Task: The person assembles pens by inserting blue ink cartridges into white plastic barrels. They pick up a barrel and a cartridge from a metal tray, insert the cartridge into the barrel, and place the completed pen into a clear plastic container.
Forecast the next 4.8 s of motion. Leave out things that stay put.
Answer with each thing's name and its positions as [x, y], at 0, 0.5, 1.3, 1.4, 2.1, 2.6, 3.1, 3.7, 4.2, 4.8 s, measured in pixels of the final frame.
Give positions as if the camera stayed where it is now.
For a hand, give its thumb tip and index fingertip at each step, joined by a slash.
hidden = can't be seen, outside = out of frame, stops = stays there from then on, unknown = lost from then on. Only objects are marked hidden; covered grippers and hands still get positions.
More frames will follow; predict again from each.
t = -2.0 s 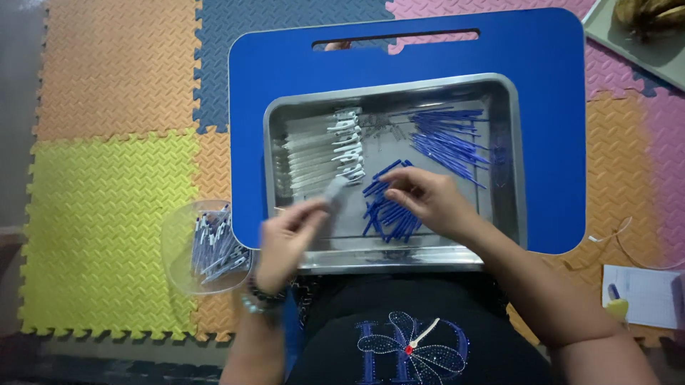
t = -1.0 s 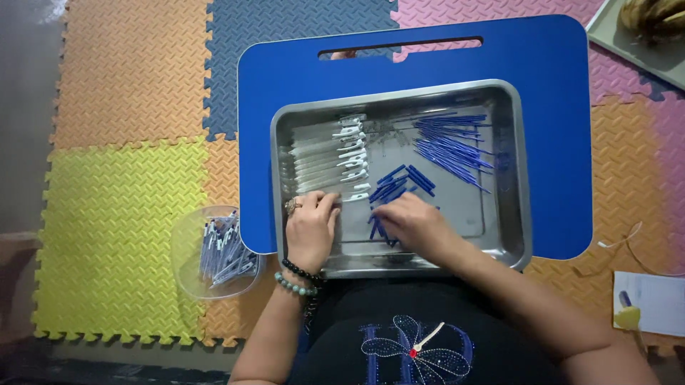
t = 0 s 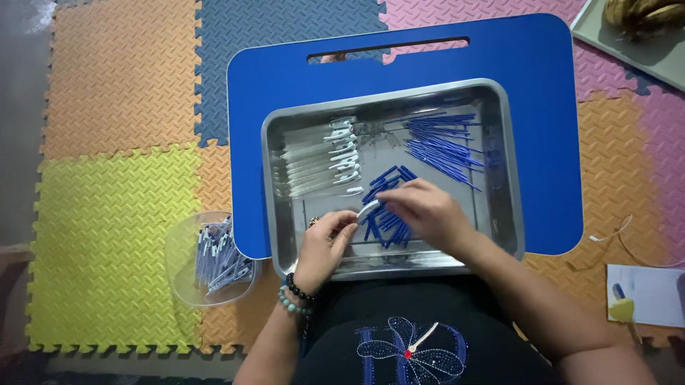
clear pen barrel with white clip: [356, 219] [357, 215] [360, 219] [362, 221] [356, 218] [361, 221] [365, 224] [366, 223] [263, 214] hidden
blue pen plunger: hidden hidden hidden hidden [420, 204] [393, 201] [396, 201] [388, 207] hidden hidden
left hand: [356, 225]/[359, 218] [355, 226]/[356, 217] [357, 230]/[360, 222] [361, 232]/[365, 224] [357, 224]/[359, 216] [360, 229]/[362, 221] [363, 231]/[366, 224] [365, 232]/[366, 223] [269, 217]/[269, 206] [308, 213]/[317, 205]
right hand: [391, 203]/[381, 197] [449, 171]/[453, 168] [401, 198]/[395, 199] [405, 197]/[395, 201] [422, 210]/[422, 205] [406, 202]/[405, 196] [406, 196]/[401, 196] [394, 202]/[392, 205] [391, 169]/[392, 161] [384, 157]/[391, 151]

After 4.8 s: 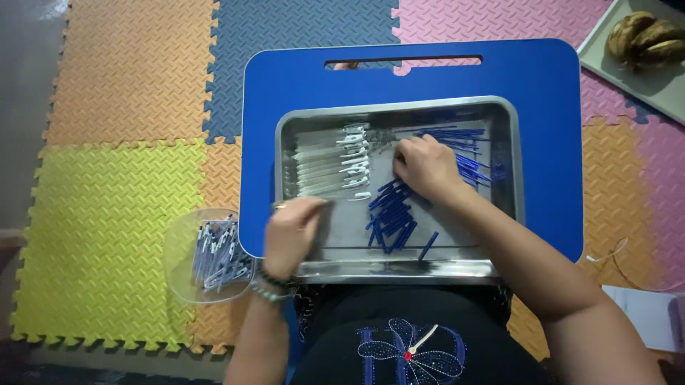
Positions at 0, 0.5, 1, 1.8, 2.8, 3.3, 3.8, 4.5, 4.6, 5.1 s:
clear pen barrel with white clip: [337, 199] [358, 207] [373, 218] [367, 217] [371, 224] [375, 223] stops
left hand: [318, 213]/[327, 204] [354, 214]/[359, 209] [370, 226]/[374, 218] [366, 227]/[370, 220] [367, 232]/[373, 225] stops
right hand: [395, 164]/[402, 158] [400, 186]/[400, 171] [391, 204]/[388, 196] [452, 177]/[451, 172] [428, 222]/[423, 217] [423, 210]/[422, 201] [419, 207]/[417, 201] [409, 197]/[405, 196] [408, 194]/[405, 196] [401, 198]/[402, 205]

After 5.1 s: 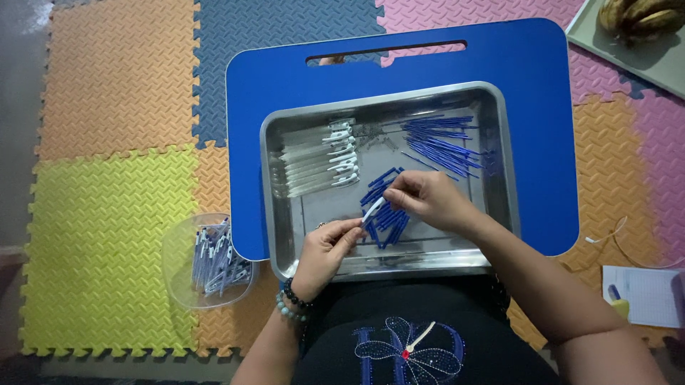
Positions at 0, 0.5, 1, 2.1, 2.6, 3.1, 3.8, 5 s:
clear pen barrel with white clip: [366, 218] [364, 220] [185, 223] hidden hidden hidden hidden hidden
clear pen barrel with white clip: hidden hidden hidden [339, 191] [354, 201] [361, 205] [356, 204] [356, 210]
blue pen plunger: [383, 198] [380, 199] [191, 197] hidden hidden hidden hidden hidden
left hand: [360, 231]/[366, 223] [358, 234]/[364, 225] [184, 237]/[182, 232] [335, 207]/[337, 198] [353, 218]/[352, 205] [357, 222]/[357, 209] stops
right hand: [388, 193]/[390, 200] [385, 196]/[383, 201] [405, 142]/[405, 139] [384, 161]/[382, 147] [376, 184]/[375, 170] [383, 187]/[383, 176] [447, 176]/[449, 172] [415, 179]/[416, 173]

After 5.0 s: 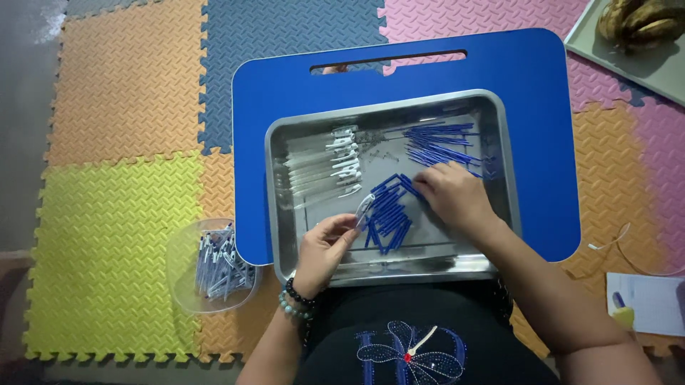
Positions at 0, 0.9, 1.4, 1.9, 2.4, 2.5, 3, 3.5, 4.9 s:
clear pen barrel with white clip: [359, 215] [361, 218] [365, 221] [366, 221] [368, 219] [369, 220] [368, 220] [172, 238] hidden
clear pen barrel with white clip: [331, 196] [331, 196] [331, 196] [331, 196] [331, 196] [331, 196] [331, 196] [331, 196] [363, 211]
blue pen plunger: hidden [393, 198] [398, 196] [394, 198] [393, 201] [394, 201] [393, 201] [181, 210] hidden
left hand: [360, 231]/[358, 215] [358, 230]/[358, 218] [362, 234]/[362, 223] [362, 234]/[364, 223] [362, 234]/[365, 225] [366, 236]/[367, 226] [363, 237]/[365, 226] [174, 255]/[169, 246] [359, 227]/[362, 218]
right hand: [417, 185]/[417, 179] [406, 202]/[406, 196] [405, 192]/[403, 186] [398, 199]/[396, 194] [397, 205]/[396, 199] [396, 204]/[395, 198] [397, 204]/[395, 201] [403, 153]/[403, 151] [380, 186]/[381, 178]

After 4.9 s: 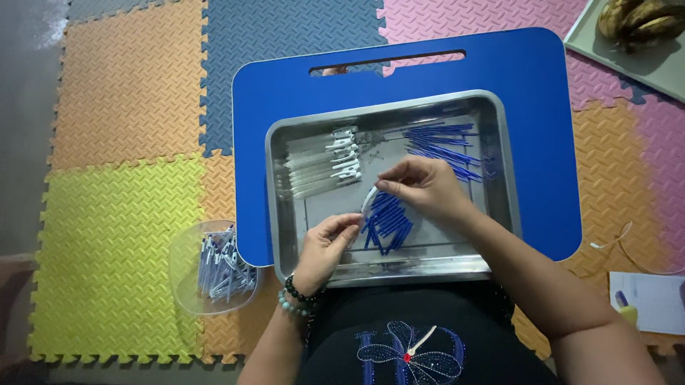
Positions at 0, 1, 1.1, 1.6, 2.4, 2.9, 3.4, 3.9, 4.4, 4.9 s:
clear pen barrel with white clip: [363, 212] [360, 211] [360, 212] [365, 197] [371, 207] [370, 206] [362, 200] [352, 192] [357, 192] [348, 194]
blue pen plunger: hidden hidden hidden hidden hidden hidden hidden [389, 168] [397, 162] [406, 159]
thin blue ink cartridge: hidden [429, 164] [426, 164] [405, 169] hidden hidden hidden hidden hidden hidden
left hand: [359, 227]/[362, 218] [356, 228]/[359, 217] [356, 229]/[360, 218] [355, 215]/[364, 197] [369, 220]/[378, 199] [370, 221]/[378, 201] [369, 215]/[368, 188] [359, 207]/[351, 171] [360, 213]/[347, 162] [351, 203]/[323, 155]
right hand: [379, 187]/[380, 178] [434, 171]/[434, 162] [419, 182]/[419, 175] [425, 164]/[415, 161] [387, 174]/[383, 150] [386, 175]/[382, 158] [384, 184]/[386, 185] [395, 173]/[392, 167] [399, 162]/[397, 158] [411, 152]/[411, 135]

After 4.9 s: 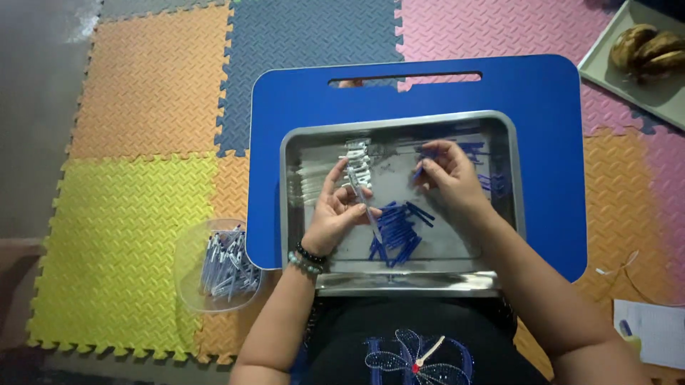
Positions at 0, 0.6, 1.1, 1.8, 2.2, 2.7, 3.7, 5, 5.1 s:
clear pen barrel with white clip: [361, 198] [377, 204] [386, 217] [389, 209] [389, 204] [381, 215] [377, 226] [378, 228] [352, 218]
blue pen plunger: [418, 169] [416, 171] [411, 175] [410, 177] [411, 172] [401, 183] [393, 199] [392, 205] [366, 198]
left hand: [363, 208]/[340, 159] [378, 216]/[365, 171] [384, 224]/[389, 197] [385, 220]/[392, 197] [383, 216]/[388, 199] [376, 225]/[382, 210] [373, 236]/[379, 221] [376, 240]/[381, 223] [349, 234]/[354, 218]
right hand: [424, 162]/[425, 146] [416, 165]/[418, 149] [416, 168]/[419, 156] [412, 169]/[412, 158] [415, 164]/[415, 152] [406, 174]/[402, 177] [395, 196]/[393, 199] [388, 190]/[403, 212] [398, 181]/[400, 206]

